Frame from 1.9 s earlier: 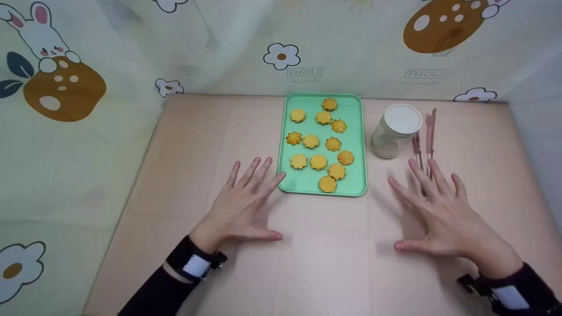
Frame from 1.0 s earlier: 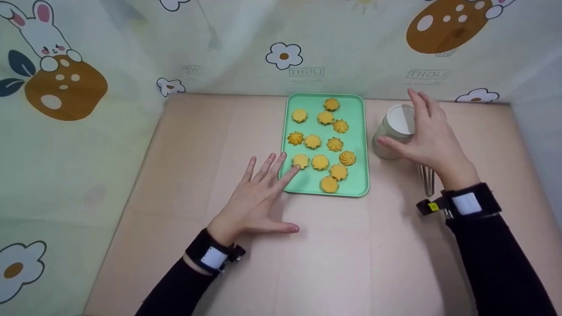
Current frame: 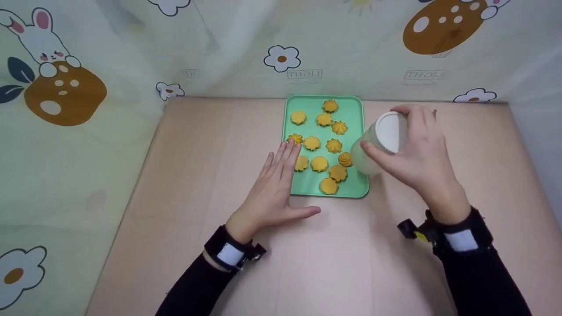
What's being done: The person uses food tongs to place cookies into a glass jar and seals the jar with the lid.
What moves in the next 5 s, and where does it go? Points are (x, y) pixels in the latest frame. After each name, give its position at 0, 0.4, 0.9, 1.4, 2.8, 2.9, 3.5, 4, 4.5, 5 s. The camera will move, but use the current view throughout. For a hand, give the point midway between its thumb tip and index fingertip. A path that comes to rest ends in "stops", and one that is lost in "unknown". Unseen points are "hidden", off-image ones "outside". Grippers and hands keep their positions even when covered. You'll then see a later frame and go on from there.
clear glass jar: (372, 149) (351, 171) (344, 185) (339, 183) (330, 187) (330, 191) (339, 185) (336, 178) (335, 181) (334, 188)
white round jar lid: (393, 133) (373, 158) (361, 174) (359, 178) (349, 184) (349, 188) (357, 177) (356, 173) (356, 176) (354, 185)
left hand: (307, 180) (334, 181) (350, 184) (348, 185) (336, 191) (337, 195) (337, 188) (335, 176) (335, 183) (336, 196)
right hand: (377, 130) (355, 155) (341, 170) (338, 175) (328, 186) (328, 192) (343, 166) (347, 161) (338, 175) (343, 198)

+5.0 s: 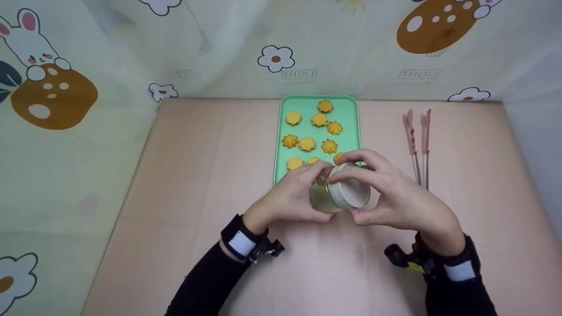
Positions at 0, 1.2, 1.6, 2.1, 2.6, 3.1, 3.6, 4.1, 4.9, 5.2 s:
clear glass jar: (329, 190) (328, 177) (328, 176) (329, 176) (329, 177) (326, 175) (325, 208) (325, 215) stops
white round jar lid: (350, 186) (387, 147) (382, 149) stops
pink food tongs: (419, 149) (419, 149) (419, 149) (419, 149) (419, 147) (428, 133) (404, 130) (373, 139) (363, 142) (359, 149)
left hand: (332, 197) (333, 184) (332, 184) (332, 184) (332, 184) (329, 181) (328, 213) (329, 223) stops
right hand: (338, 199) (375, 147) (371, 149) (380, 138) (421, 138) (427, 134) (409, 136) (387, 148) (371, 157) (369, 164)

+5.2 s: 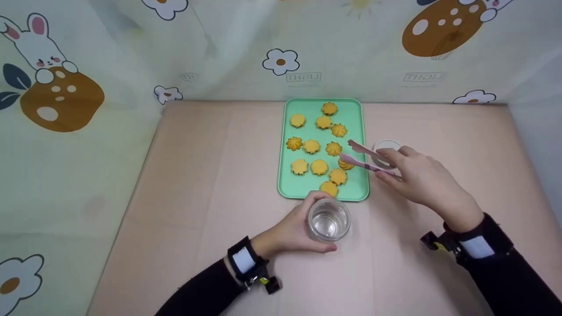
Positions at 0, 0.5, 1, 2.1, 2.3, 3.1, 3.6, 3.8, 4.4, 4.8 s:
pink food tongs: (374, 162) (369, 166) (368, 165) (368, 165) (368, 165) (378, 169) (372, 219) (371, 222) (368, 222) (366, 222)
swirl-shaped cookie: (346, 163) (346, 163) (346, 163) (347, 159) (346, 159) (338, 156) (328, 213) stops
right hand: (374, 167) (368, 170) (367, 169) (371, 174) (372, 174) (380, 176) (373, 223) (372, 228) (368, 228) (367, 228)

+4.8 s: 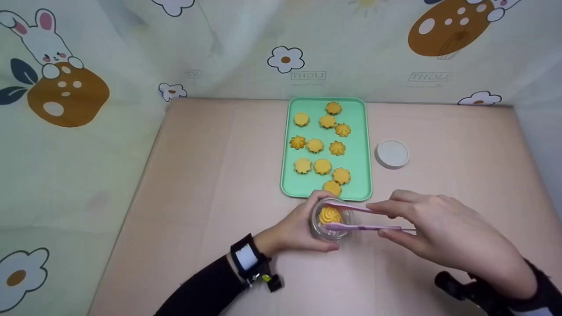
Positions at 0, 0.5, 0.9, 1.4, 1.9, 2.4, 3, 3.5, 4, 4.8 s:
clear glass jar: (332, 219) (332, 219) (332, 219) (327, 210) stops
pink food tongs: (371, 219) (372, 217) (378, 191) (379, 163) (376, 170) (370, 177) (368, 180) (368, 182) (371, 184) (371, 170)
swirl-shaped cookie: (330, 216) (323, 224) (323, 224) (321, 216) stops
flat flower-shaped cookie: (342, 176) (342, 176) (342, 176) (342, 176) (342, 176) (342, 176) (344, 175) (344, 176) (342, 179) (332, 163)
left hand: (334, 226) (334, 226) (334, 226) (332, 216) stops
right hand: (371, 227) (371, 223) (380, 197) (381, 169) (376, 175) (370, 182) (368, 187) (371, 190) (373, 192) (375, 175)

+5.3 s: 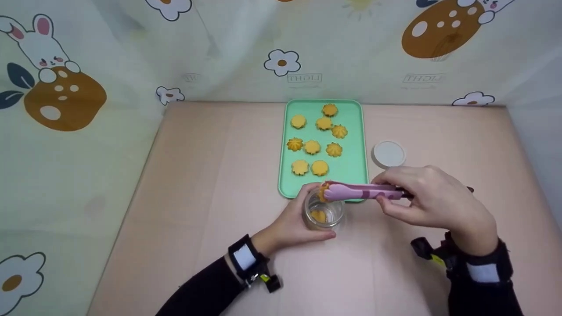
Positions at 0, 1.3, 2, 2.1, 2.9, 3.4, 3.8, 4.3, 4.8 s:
pink food tongs: (371, 191) (362, 205) (364, 195) (365, 190) (373, 151) (359, 154) stops
flat flower-shaped cookie: (324, 190) (320, 205) (327, 217) stops
right hand: (374, 198) (364, 210) (368, 200) (370, 196) (378, 157) (361, 159) (358, 162) (361, 164) (362, 167)

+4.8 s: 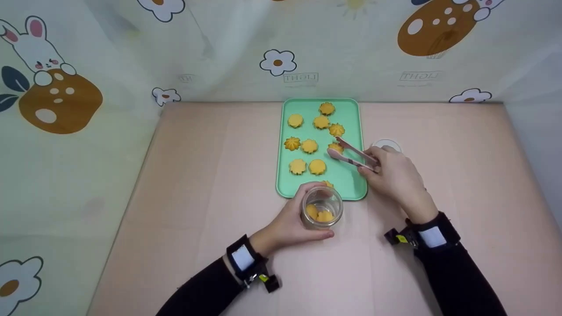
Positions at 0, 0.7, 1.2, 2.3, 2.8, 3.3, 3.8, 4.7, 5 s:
pink food tongs: (357, 157) (362, 151) (371, 167) (363, 208) (362, 207) (362, 207) (362, 207) (369, 142) (363, 135)
ridged star-shaped cookie: (335, 148) (337, 142) (327, 156) (321, 207) (321, 206) (313, 211) stops
right hand: (359, 165) (365, 161) (372, 177) (365, 216) (365, 214) (364, 215) (365, 216) (370, 150) (365, 143)

